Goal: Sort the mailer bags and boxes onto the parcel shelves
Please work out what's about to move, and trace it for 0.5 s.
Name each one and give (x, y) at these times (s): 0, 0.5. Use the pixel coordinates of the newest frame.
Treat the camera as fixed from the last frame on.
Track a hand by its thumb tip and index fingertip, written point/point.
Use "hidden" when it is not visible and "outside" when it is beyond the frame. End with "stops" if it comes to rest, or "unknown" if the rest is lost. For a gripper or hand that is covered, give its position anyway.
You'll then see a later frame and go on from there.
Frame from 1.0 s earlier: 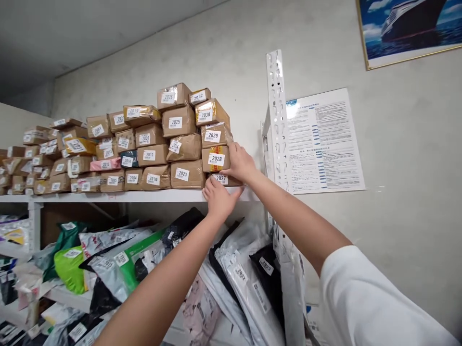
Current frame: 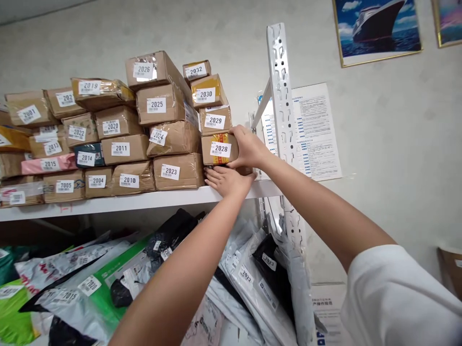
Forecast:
stack of small boxes labeled 2028 to 2032: (213, 115) (218, 105)
right hand: (228, 165)/(224, 134) (235, 158)/(233, 126)

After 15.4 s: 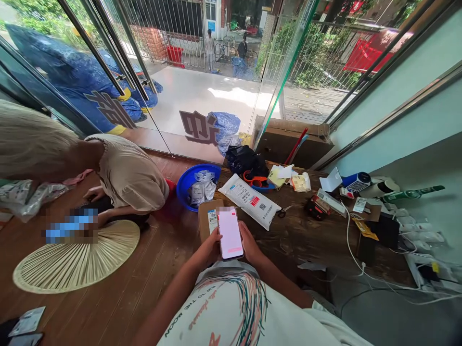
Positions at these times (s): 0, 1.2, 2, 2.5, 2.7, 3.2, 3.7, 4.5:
smartphone: (230, 234) (220, 240) (197, 251) (198, 251) (198, 250) (199, 249) (199, 251) (197, 253)
left hand: (224, 235)/(227, 225) (216, 265)/(211, 232) (195, 276)/(187, 247) (195, 277)/(192, 246) (195, 277)/(193, 246) (195, 277)/(191, 242) (199, 279)/(193, 244) (196, 283)/(189, 246)
right hand: (239, 222)/(233, 226) (222, 255)/(223, 229) (202, 271)/(199, 239) (201, 267)/(199, 239) (202, 268)/(198, 241) (200, 269)/(200, 238) (201, 271)/(201, 241) (208, 261)/(197, 247)

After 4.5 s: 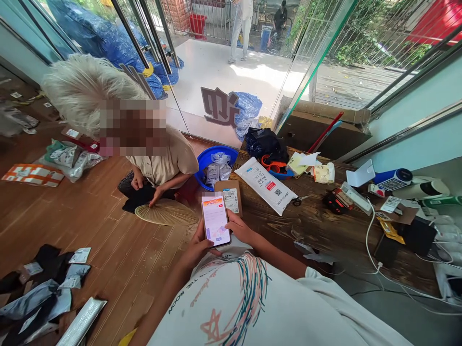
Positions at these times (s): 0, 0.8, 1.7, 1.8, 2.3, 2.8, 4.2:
right hand: (226, 227)/(217, 215) (217, 228)/(216, 213) (224, 207)/(217, 211) (226, 207)/(218, 213) (221, 214)/(217, 219) (222, 213)/(217, 214) (218, 200)/(221, 195)

